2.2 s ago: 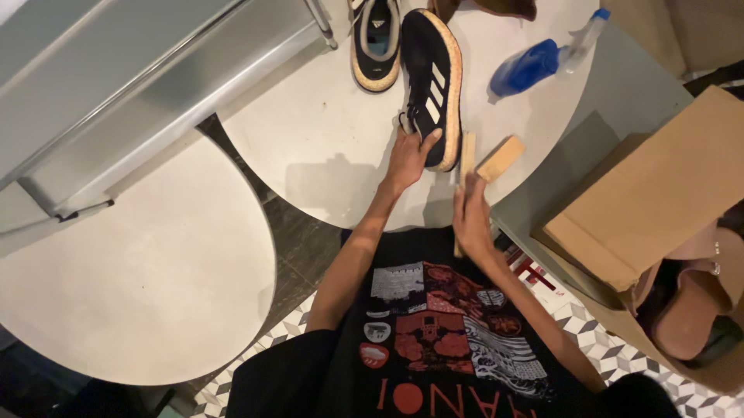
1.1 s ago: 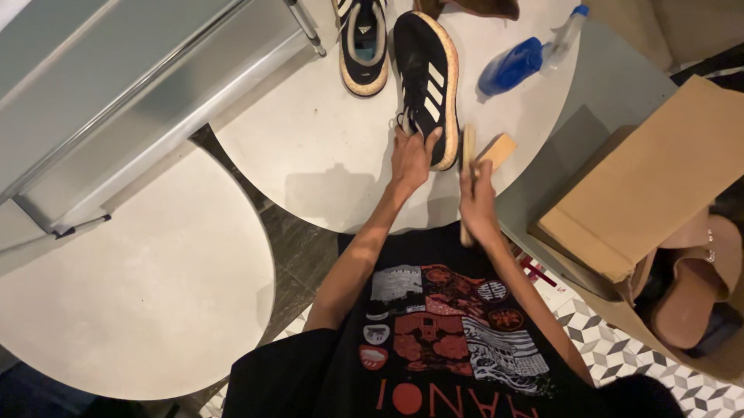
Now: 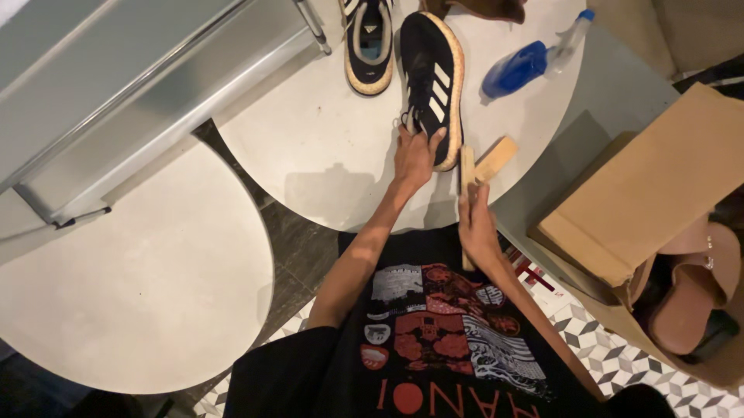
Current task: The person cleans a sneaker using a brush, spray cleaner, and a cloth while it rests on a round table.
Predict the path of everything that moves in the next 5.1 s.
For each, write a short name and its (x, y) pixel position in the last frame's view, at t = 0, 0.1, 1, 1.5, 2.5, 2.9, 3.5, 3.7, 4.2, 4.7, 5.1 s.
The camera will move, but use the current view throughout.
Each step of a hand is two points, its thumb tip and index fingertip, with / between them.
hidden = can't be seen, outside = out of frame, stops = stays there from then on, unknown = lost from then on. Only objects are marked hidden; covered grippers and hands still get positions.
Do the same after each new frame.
long wooden brush: (467, 206) (469, 181) (462, 168) (463, 147) (460, 129) (467, 99) (450, 38) (475, 74) (455, 46) (458, 73) (465, 147)
left hand: (443, 130)/(429, 135) (441, 131)/(426, 141) (441, 130)/(427, 135) (441, 131)/(428, 134) (437, 133)/(425, 135) (437, 134)/(424, 140) (435, 136)/(425, 136) stops
right hand: (462, 198)/(470, 193) (465, 168)/(473, 163) (460, 155)/(466, 152) (459, 138)/(467, 133) (454, 122)/(466, 109) (460, 97)/(469, 83) (444, 47)/(449, 32) (470, 86)/(474, 69) (454, 55)/(458, 37) (458, 85)/(467, 60) (462, 157)/(466, 139)

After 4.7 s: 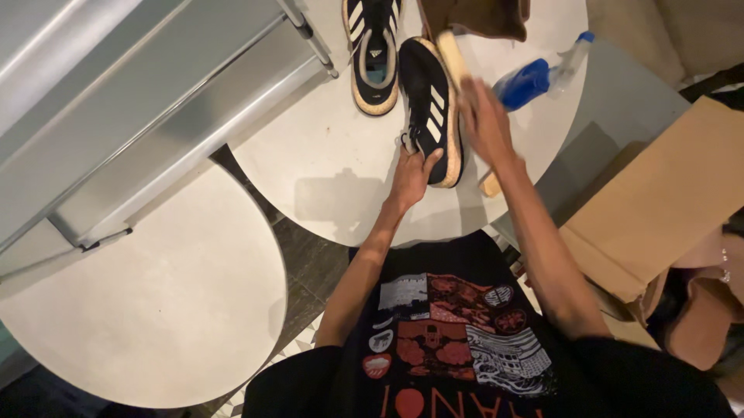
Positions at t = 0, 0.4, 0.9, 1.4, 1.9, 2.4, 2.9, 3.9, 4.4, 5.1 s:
black sneaker with white stripes: (431, 110) (432, 109) (432, 108) (431, 110) (427, 110) (426, 115) (432, 116) (440, 110) (439, 107) (447, 106)
long wooden brush: (463, 88) (472, 159) (468, 137) (468, 154) (505, 194) (500, 152) (510, 148) (524, 138) stops
blue spray bottle: (537, 79) (537, 79) (537, 79) (537, 79) (537, 79) (537, 79) (537, 79) (561, 124) (505, 218) (518, 157)
right hand: (462, 99)/(470, 75) (468, 168)/(472, 151) (462, 145)/(468, 133) (460, 166)/(466, 150) (499, 204)/(508, 187) (499, 162)/(505, 138) (498, 159)/(523, 130) (567, 99)/(563, 95) (481, 183)/(485, 186) (495, 104)/(497, 127)

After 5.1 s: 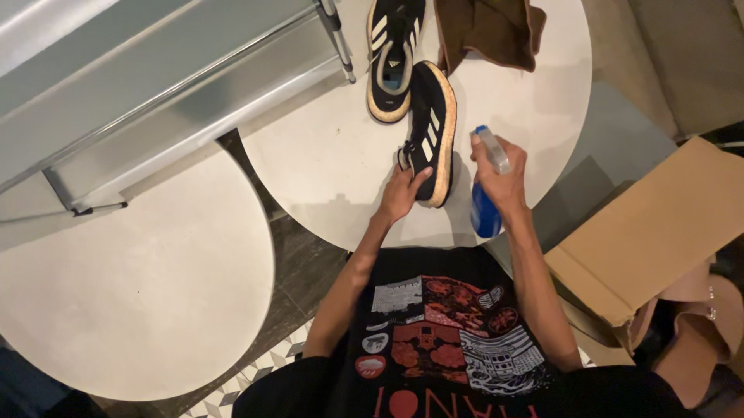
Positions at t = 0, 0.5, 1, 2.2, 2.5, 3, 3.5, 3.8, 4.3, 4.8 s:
long wooden brush: (496, 172) (496, 172) (496, 172) (476, 216) (467, 170) (465, 183) (467, 203) (469, 177) (471, 149) (474, 148)
blue spray bottle: (488, 189) (536, 95) (563, 87) (565, 92) stops
right hand: (474, 137)/(474, 159) (559, 49)/(551, 61) (580, 52)/(593, 49) (475, 232)/(485, 208) (460, 187)/(468, 167) (462, 199)/(467, 175) (465, 216)/(468, 193) (461, 190)/(468, 171) (462, 168)/(467, 149) (470, 168)/(476, 143)

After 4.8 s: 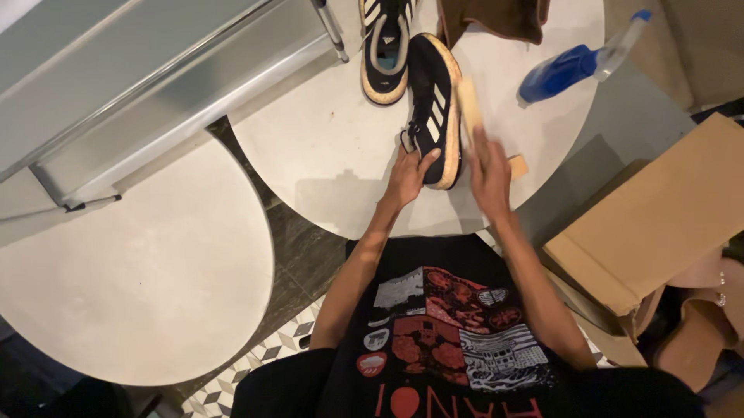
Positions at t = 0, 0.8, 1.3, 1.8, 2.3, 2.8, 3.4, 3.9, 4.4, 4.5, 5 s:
long wooden brush: (477, 134) (459, 65) (462, 76) (466, 130) (456, 47) (475, 99) (467, 155) (466, 94) (470, 185) (467, 151) (468, 184)
left hand: (436, 151)/(429, 147) (434, 150)/(426, 150) (435, 152)/(428, 149) (435, 151)/(428, 148) (436, 152)/(428, 151) (436, 154)/(427, 147) (434, 153)/(428, 152) (434, 154)/(428, 152) (435, 152)/(426, 155) (436, 151)/(427, 151) (437, 150)/(426, 162)
right hand: (474, 153)/(480, 126) (459, 84)/(463, 62) (464, 96)/(464, 73) (469, 152)/(471, 130) (456, 62)/(455, 41) (474, 119)/(478, 96) (468, 175)/(472, 151) (464, 116)/(469, 92) (468, 199)/(472, 176) (463, 168)/(470, 148) (463, 193)/(468, 176)

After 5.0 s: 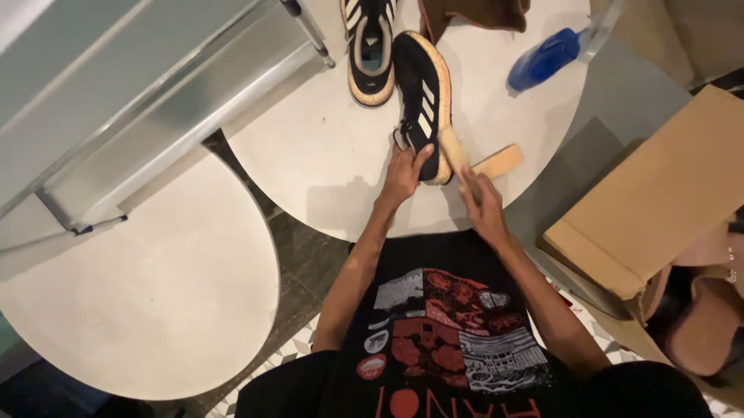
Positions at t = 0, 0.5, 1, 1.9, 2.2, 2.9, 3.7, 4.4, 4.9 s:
long wooden brush: (466, 176) (471, 211) (468, 190) (466, 195) (478, 219) (480, 215) (482, 223) (505, 139) (505, 120)
left hand: (432, 146)/(423, 159) (431, 149)/(424, 155) (430, 147)/(423, 160) (426, 145)/(423, 163) (432, 148)/(426, 157) (440, 159)/(433, 159) (438, 156)/(428, 148) (425, 164)/(419, 152) (425, 158)/(417, 144)
right hand: (463, 186)/(466, 169) (468, 221)/(471, 202) (466, 205)/(467, 183) (466, 213)/(465, 191) (477, 233)/(476, 210) (478, 224)/(481, 203) (477, 236)/(478, 216) (498, 156)/(505, 124) (499, 125)/(509, 101)

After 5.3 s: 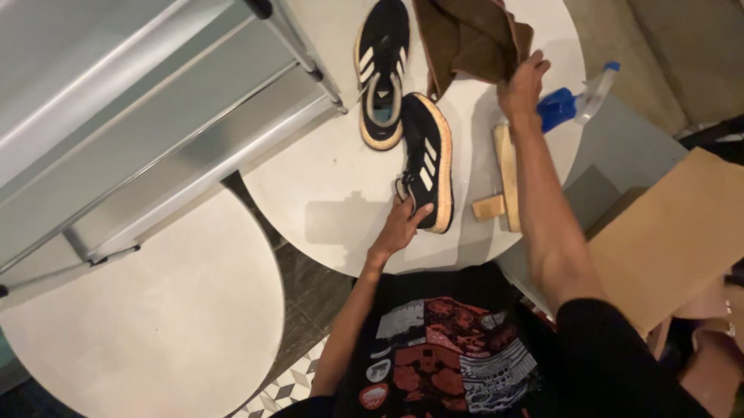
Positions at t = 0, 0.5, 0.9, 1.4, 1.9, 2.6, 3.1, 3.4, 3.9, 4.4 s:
brown cloth: (474, 41) (506, 42) (541, 303) (455, 242) (438, 248) (445, 242) (441, 260) stops
right hand: (505, 78)/(537, 46) (655, 9)/outside (657, 248)/(671, 229) (435, 116)/(439, 108) (448, 159)/(455, 163) (445, 125)/(450, 126) (446, 206)/(447, 203) (447, 158)/(445, 147) (447, 216)/(441, 202) (439, 238)/(430, 217)

